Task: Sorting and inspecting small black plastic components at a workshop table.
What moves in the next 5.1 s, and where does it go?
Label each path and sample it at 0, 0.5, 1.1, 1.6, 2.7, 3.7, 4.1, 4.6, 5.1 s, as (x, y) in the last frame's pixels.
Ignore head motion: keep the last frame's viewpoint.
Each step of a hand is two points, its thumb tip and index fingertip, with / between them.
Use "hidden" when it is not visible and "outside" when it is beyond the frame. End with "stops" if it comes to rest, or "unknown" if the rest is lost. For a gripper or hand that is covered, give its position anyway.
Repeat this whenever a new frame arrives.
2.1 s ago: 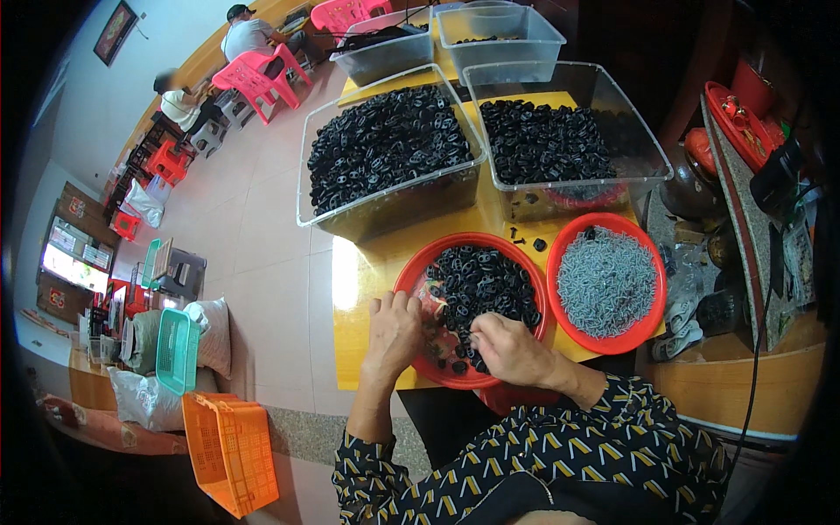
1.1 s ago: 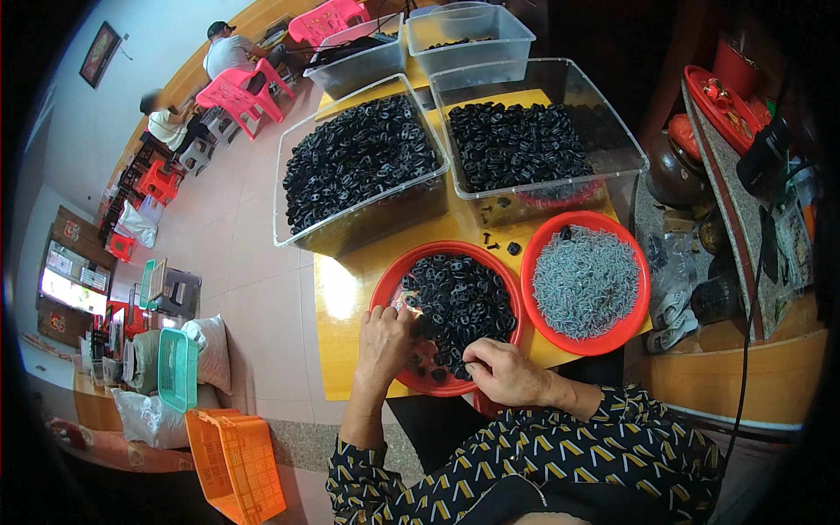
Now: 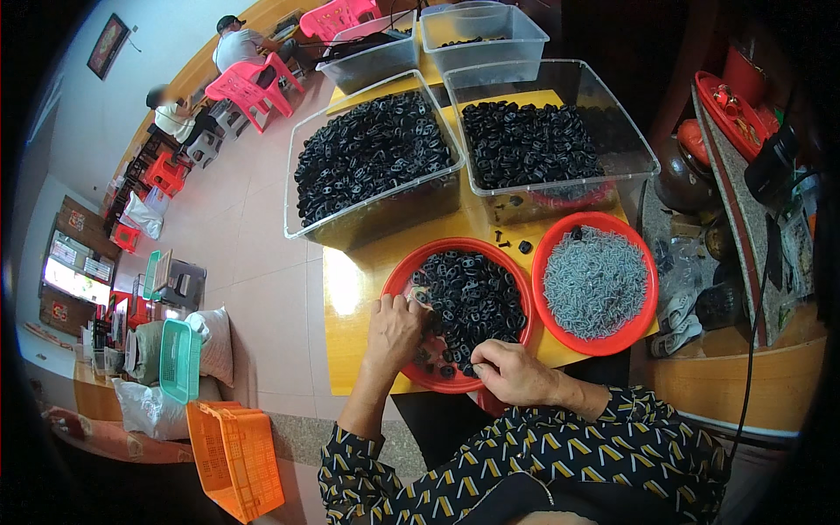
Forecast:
black plastic buckle piece: hidden hidden (464, 352) (467, 354) (456, 357) (438, 348) (470, 360) (478, 355) (478, 356)
small metal pins: hidden hidden hidden (449, 358) (450, 357) (426, 369) (463, 360) (471, 357) (473, 360)
left hand: (415, 319)/(409, 310) (409, 321)/(409, 314) (405, 335)/(405, 331) (443, 362)/(442, 357) (448, 362)/(438, 349) (427, 369)/(413, 351) (458, 360)/(452, 343) (466, 360)/(457, 344) (471, 362)/(461, 350)
right hand: (483, 365)/(480, 360) (480, 364)/(480, 356) (466, 355)/(460, 349) (474, 353)/(466, 349) (464, 359)/(464, 355) (438, 350)/(437, 346) (476, 363)/(472, 354) (481, 359)/(479, 349) (484, 359)/(484, 356)

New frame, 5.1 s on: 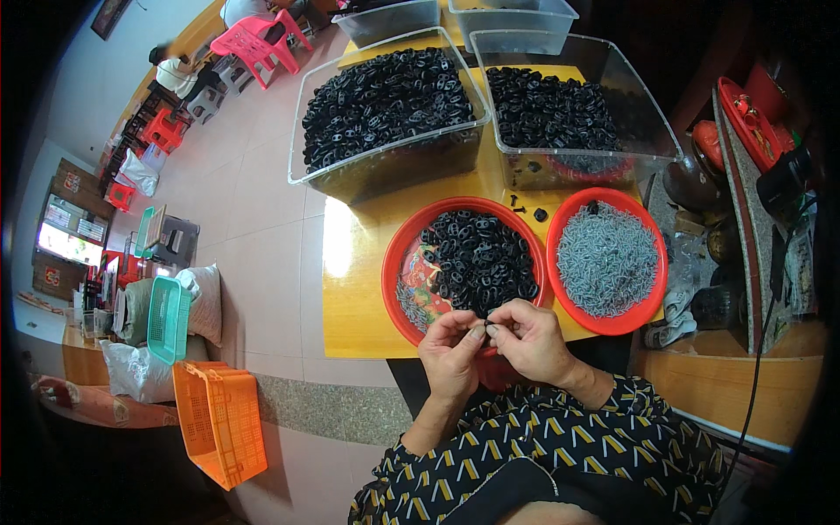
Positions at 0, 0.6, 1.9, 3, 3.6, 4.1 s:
black plastic buckle piece: (487, 323) (508, 308) (489, 315) (492, 324) (491, 326) (488, 331)
left hand: (479, 329)/(470, 315) (438, 301)/(430, 288) (480, 336)/(479, 315) (480, 347)/(472, 318) (485, 348)/(480, 320) (489, 346)/(484, 321)
right hand: (492, 327)/(493, 323) (511, 313)/(509, 304) (498, 312)/(496, 306) (498, 324)/(497, 317) (495, 331)/(496, 322) (493, 332)/(493, 325)

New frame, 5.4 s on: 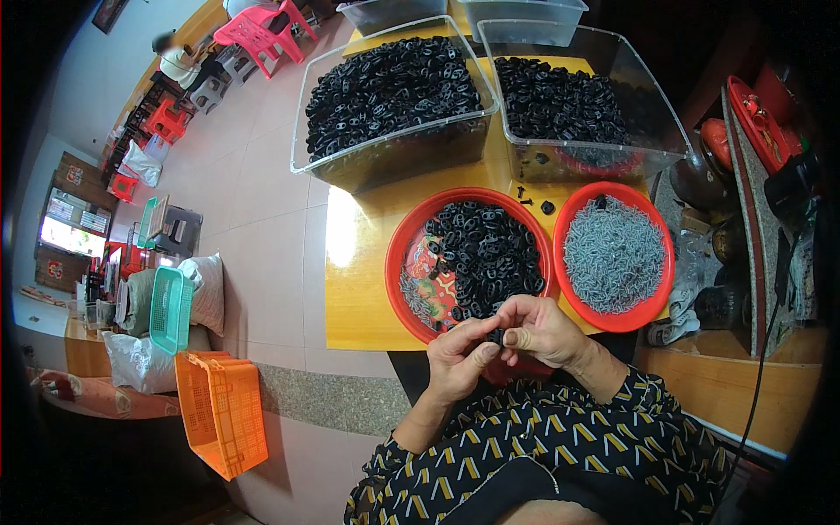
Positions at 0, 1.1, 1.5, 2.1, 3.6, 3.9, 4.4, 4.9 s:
black plastic buckle piece: (497, 336) (497, 330) (538, 233) hidden hidden hidden hidden hidden
black plastic buckle cover: (495, 337) (495, 333) (537, 235) hidden hidden hidden hidden hidden
left hand: (498, 350)/(498, 321) (497, 344)/(494, 316) (491, 346)/(482, 315) (500, 347)/(497, 323) (408, 276)/(408, 266) (416, 271)/(412, 266) (413, 280)/(414, 272) (417, 322)/(417, 318)
right hand: (508, 335)/(500, 324) (503, 326)/(499, 332) (552, 233)/(547, 239) (545, 268)/(540, 263) (462, 291)/(456, 283) (461, 296)/(457, 283) (462, 290)/(462, 284) (480, 273)/(477, 271)

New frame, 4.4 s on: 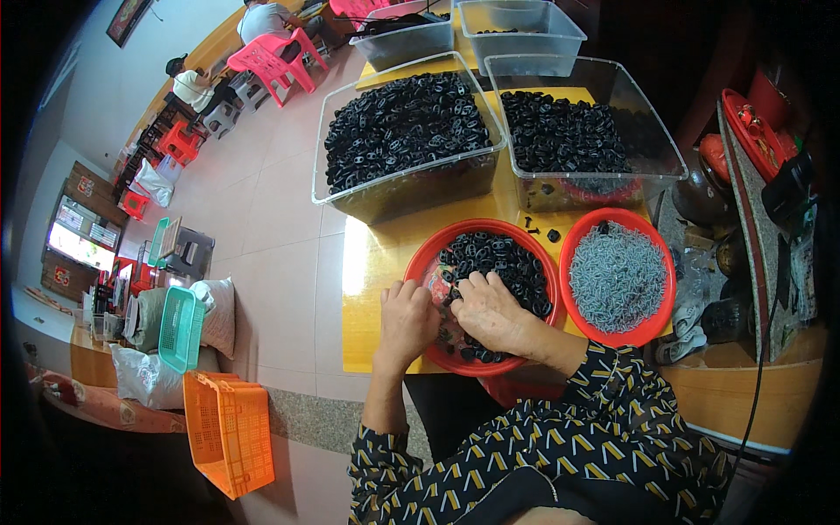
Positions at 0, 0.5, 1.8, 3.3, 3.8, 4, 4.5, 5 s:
black plastic buckle piece: hidden hidden (496, 309) (493, 342) (492, 333) (495, 339) stops
small metal pins: hidden (434, 345) (469, 346) (488, 345) (480, 339) (485, 342) (490, 343) (495, 344)
left hand: (425, 307)/(427, 300) (430, 347)/(430, 343) (463, 346)/(463, 344) (491, 351)/(488, 342) (476, 343)/(480, 335) (480, 345)/(485, 337) unknown
right hand: (472, 316)/(472, 311) (489, 299)/(486, 297) (497, 315)/(500, 312) (496, 342)/(493, 347) (500, 342)/(493, 332) (502, 343)/(497, 334) (500, 346)/(496, 335) (506, 344)/(503, 337)

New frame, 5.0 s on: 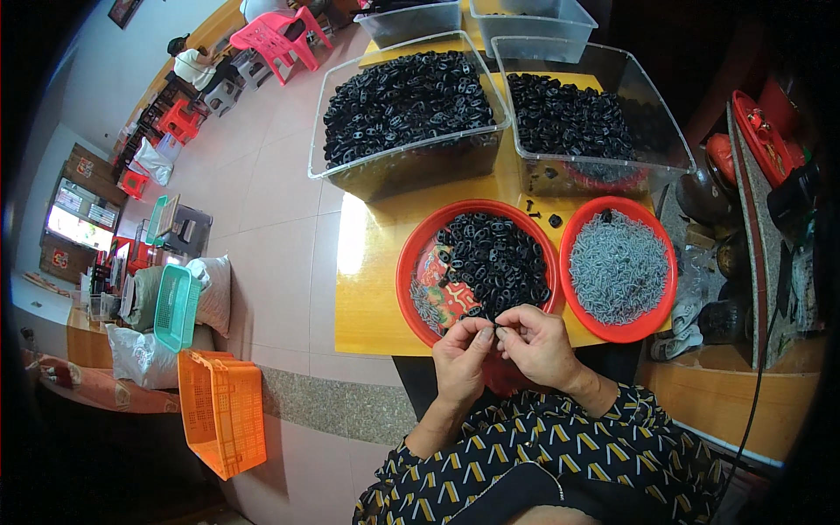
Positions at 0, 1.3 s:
black plastic buckle piece: (496, 327) (520, 314)
left hand: (487, 331)/(490, 324) (462, 289)/(464, 277)
right hand: (502, 329)/(499, 321) (526, 313)/(520, 308)

